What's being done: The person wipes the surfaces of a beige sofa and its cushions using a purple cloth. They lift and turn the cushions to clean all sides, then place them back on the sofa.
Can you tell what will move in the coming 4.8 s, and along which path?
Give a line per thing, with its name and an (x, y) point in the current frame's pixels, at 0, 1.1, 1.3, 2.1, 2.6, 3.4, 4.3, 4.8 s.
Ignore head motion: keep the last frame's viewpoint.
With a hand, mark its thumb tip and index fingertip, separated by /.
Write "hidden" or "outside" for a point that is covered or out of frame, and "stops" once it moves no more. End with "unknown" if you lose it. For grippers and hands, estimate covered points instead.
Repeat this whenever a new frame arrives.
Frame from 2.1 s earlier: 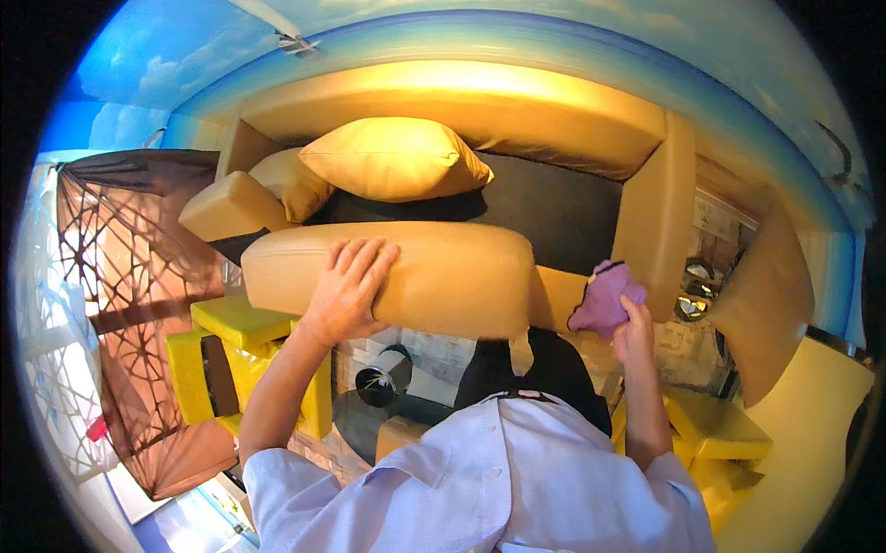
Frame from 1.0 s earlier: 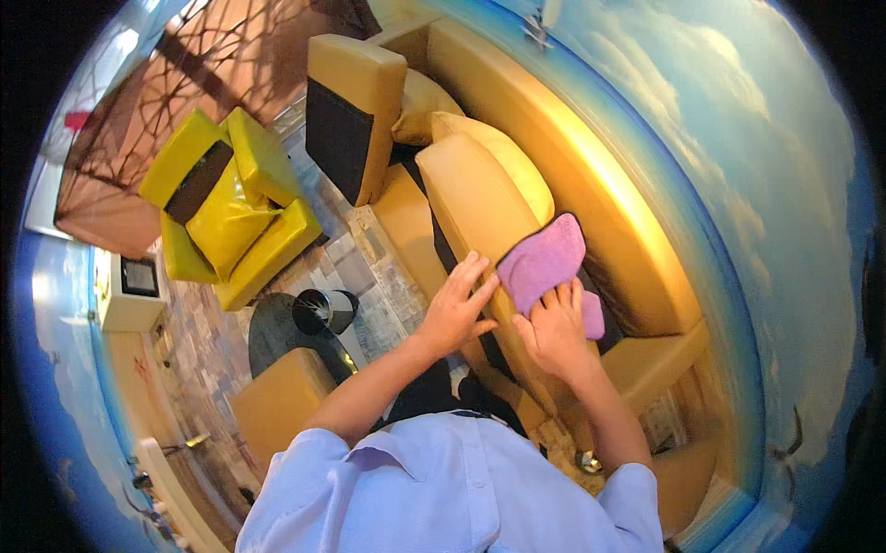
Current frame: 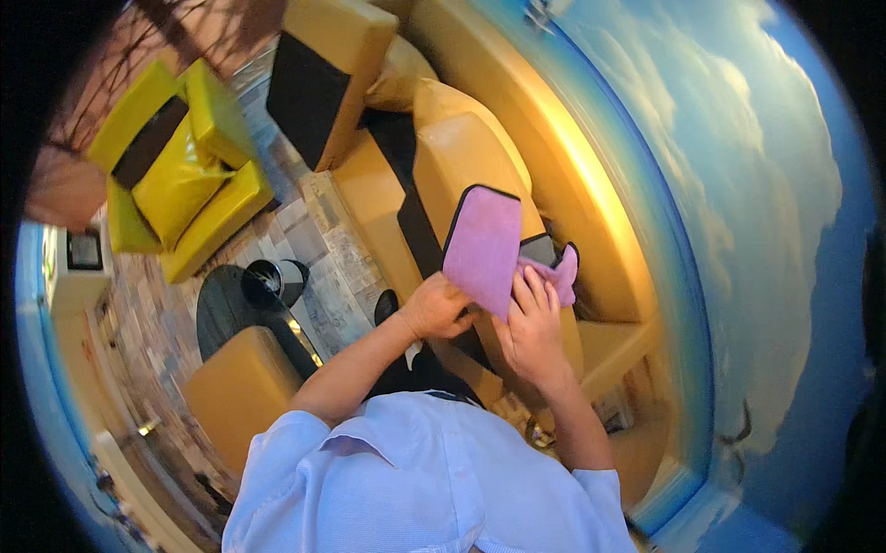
purple cleaning cloth: (490, 253) (526, 282) (549, 302) (464, 159) (547, 384) (514, 430) (522, 253) (464, 184)
beige leather seat cushion: (478, 228) (489, 243) (489, 242) (464, 253) (472, 280) (496, 278) (522, 247) (520, 252)
left hand: (475, 315)/(483, 286) (453, 290)/(477, 260) (458, 288)/(478, 269) (420, 294)/(431, 287) (421, 286)/(444, 276) (464, 199)/(504, 163) (505, 169)/(542, 166) (528, 167)/(557, 165)
right hand: (497, 319)/(500, 287) (525, 316)/(539, 291) (557, 346)/(575, 326) (422, 109)/(435, 113) (538, 350)/(541, 349) (527, 459)/(543, 447) (510, 220)/(523, 239) (453, 135)/(467, 152)

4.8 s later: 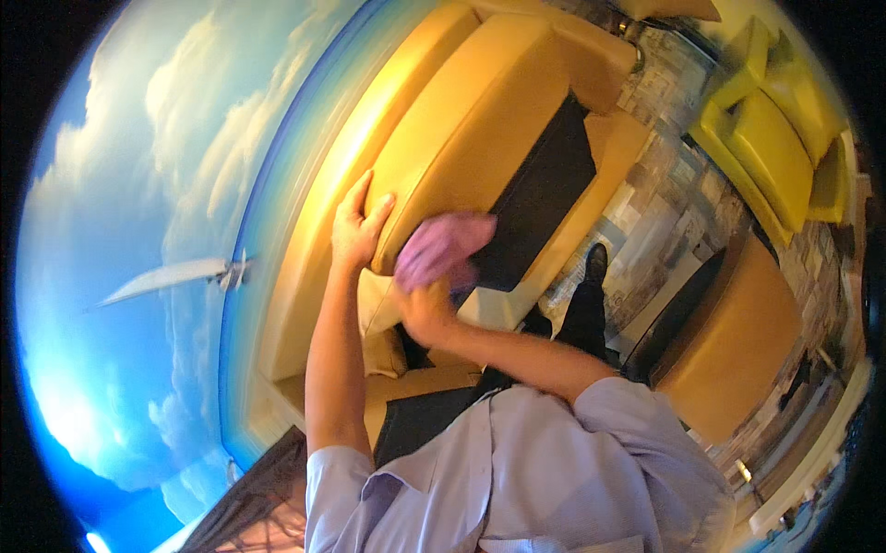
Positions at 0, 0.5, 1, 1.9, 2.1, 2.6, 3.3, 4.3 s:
purple cleaning cloth: (443, 249) (468, 186) (509, 138) (589, 91) (594, 101) (604, 72) (547, 183) (517, 212)
beige leather seat cushion: (482, 159) (497, 153) (471, 171) (521, 163) (523, 163) (548, 123) (511, 201) (490, 235)
left hand: (391, 197)/(370, 171) (365, 216)/(353, 190) (389, 229)/(372, 197) (429, 291)/(397, 248) (435, 292)/(395, 254) (581, 135)/(531, 72) (522, 283)/(448, 230) (452, 338)/(362, 346)
right hand: (400, 286)/(409, 263) (432, 208)/(444, 178) (504, 134)/(519, 112) (571, 72)/(561, 73) (568, 83)/(558, 84) (572, 69)/(567, 64) (525, 190)/(513, 148) (542, 258)/(525, 217)

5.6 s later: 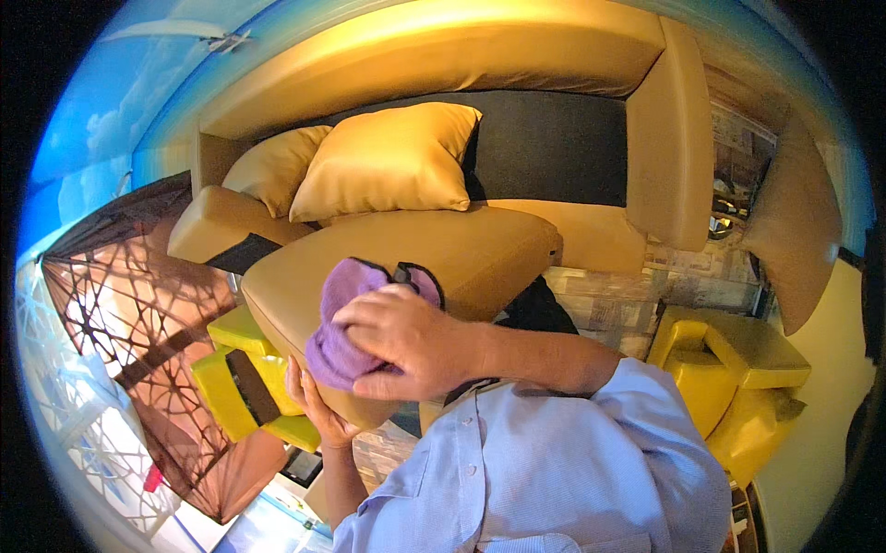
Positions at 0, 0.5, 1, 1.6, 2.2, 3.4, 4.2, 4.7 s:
purple cleaning cloth: (363, 312) (478, 262) (392, 424) (448, 344) (433, 310) (365, 380) (359, 384) (357, 334)
beige leather seat cushion: (401, 288) (378, 344) (367, 381) (411, 358) (423, 364) (419, 357) (420, 360) (433, 367)
left hand: (367, 402)/(302, 368) (405, 434)/(344, 406) (442, 436)/(379, 409) (493, 418)/(430, 418) (492, 420)/(430, 432) (516, 406)/(454, 422) (527, 400)/(463, 418) (516, 415)/(458, 431)
right hand: (363, 386)/(362, 347) (473, 266)/(472, 257) (415, 441)/(393, 423) (447, 365)/(439, 337) (425, 327)/(422, 305) (383, 403)/(367, 393) (385, 417)/(364, 412) (360, 343)/(358, 327)

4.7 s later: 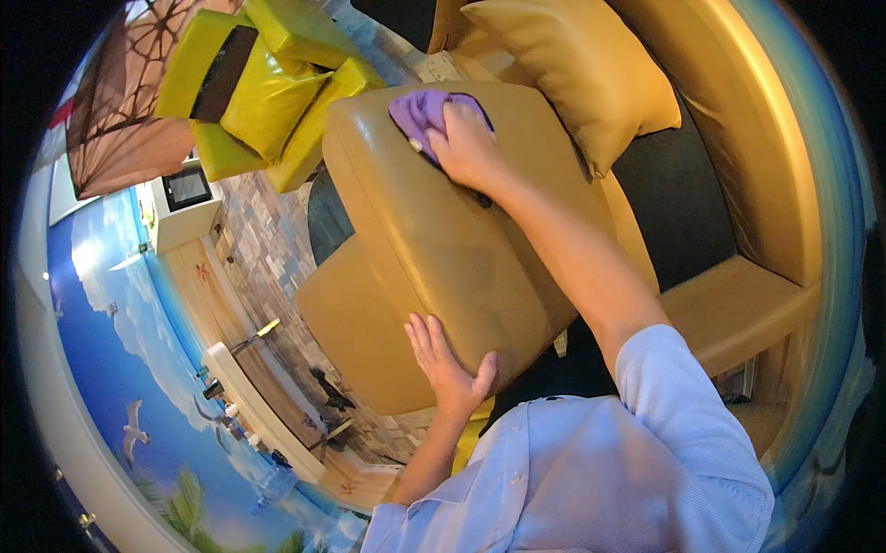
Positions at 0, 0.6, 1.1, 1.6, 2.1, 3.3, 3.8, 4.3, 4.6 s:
purple cleaning cloth: (435, 120) (493, 214) (567, 213) (548, 274) (602, 239) (464, 209) (493, 143) (423, 149) (476, 139)
beige leather seat cushion: (468, 232) (467, 224) (466, 226) (488, 221) (482, 224) (460, 224) (449, 232) (449, 215) (444, 222)
left hand: (488, 354)/(428, 317) (484, 358)/(420, 322) (473, 357)/(408, 326) (472, 361)/(402, 332) (453, 366)/(393, 336) (416, 353)/(374, 331) (420, 329)/(380, 324) (440, 184)/(410, 160) (479, 188)/(464, 157)
right hand: (427, 131)/(442, 117) (488, 238)/(500, 212) (560, 226)/(572, 221) (537, 300)/(558, 278) (600, 235)/(611, 236) (454, 246)/(451, 231) (488, 156)/(489, 139) (431, 167)/(425, 152) (477, 155)/(479, 142)

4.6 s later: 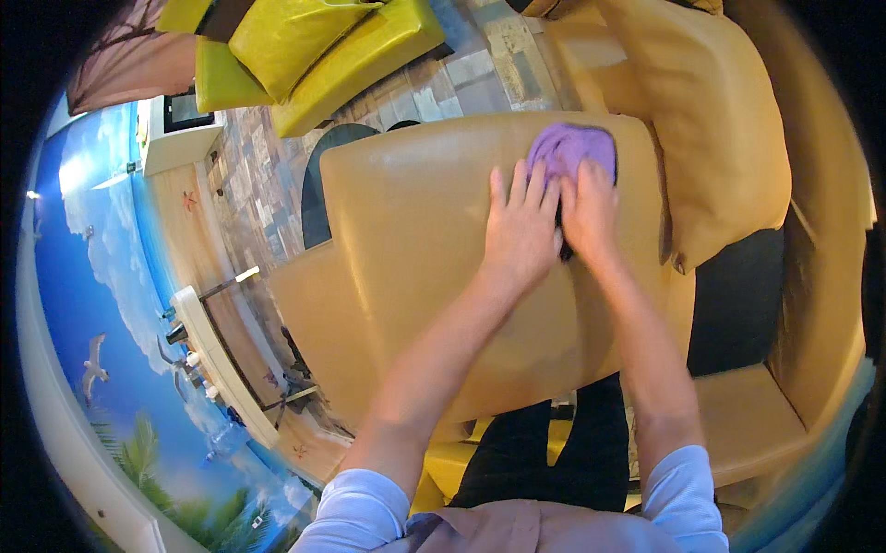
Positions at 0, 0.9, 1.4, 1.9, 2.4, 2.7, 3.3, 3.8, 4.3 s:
purple cleaning cloth: (572, 158) (634, 131) (668, 264) (619, 214) (644, 294) (642, 339) (478, 387) (553, 349) (607, 242)
beige leather seat cushion: (491, 263) (513, 253) (536, 260) (545, 273) (563, 268) (555, 272) (552, 291) (532, 278) (490, 273)
left hand: (555, 230)/(549, 179) (586, 206)/(576, 158) (576, 209)/(575, 158) (566, 200)/(571, 152) (618, 308)/(629, 273) (609, 333)/(625, 306) (531, 334)/(534, 306) (507, 332)/(505, 296) (540, 409)/(545, 372)
right hand: (566, 181)/(575, 163) (639, 137)/(647, 130) (669, 276)/(673, 271) (600, 253)/(602, 234) (630, 321)/(642, 306) (626, 347)/(643, 346) (454, 417)/(449, 403) (558, 385)/(555, 372) (578, 273)/(588, 254)

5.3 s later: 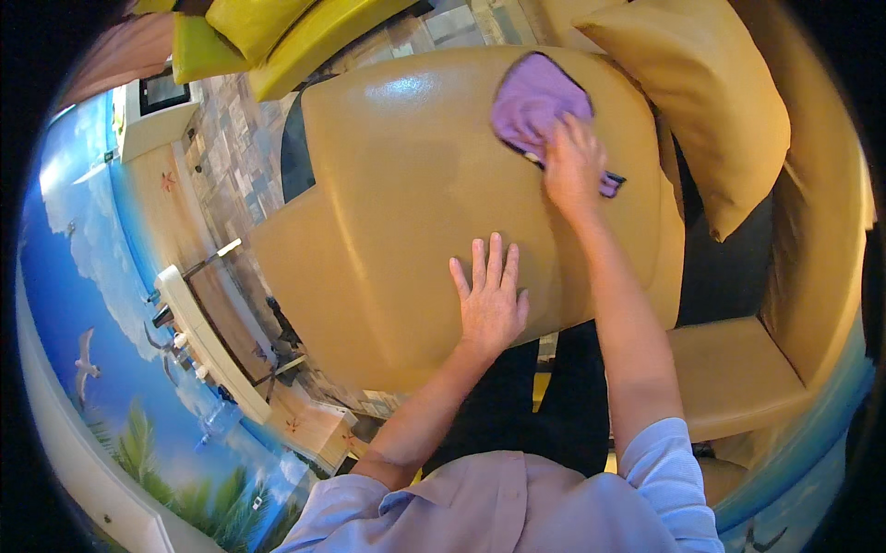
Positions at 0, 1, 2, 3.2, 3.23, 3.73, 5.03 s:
purple cleaning cloth: (543, 108) (587, 55) (655, 176) (283, 149) (294, 144) (167, 145) (215, 508)
beige leather seat cushion: (478, 200) (475, 195) (483, 191) (246, 383) (249, 383) (250, 444) (260, 449)
left hand: (522, 296)/(511, 248) (521, 298)/(503, 255) (351, 187)/(343, 191) (319, 486)/(308, 457) (316, 487)/(305, 456) (298, 513)/(295, 483) (280, 521)/(268, 496)
right hand: (552, 147)/(553, 121) (597, 62)/(604, 61) (655, 139)/(646, 141) (229, 134)/(229, 102) (235, 129)/(235, 97) (118, 137)/(130, 98) (244, 518)/(219, 513)

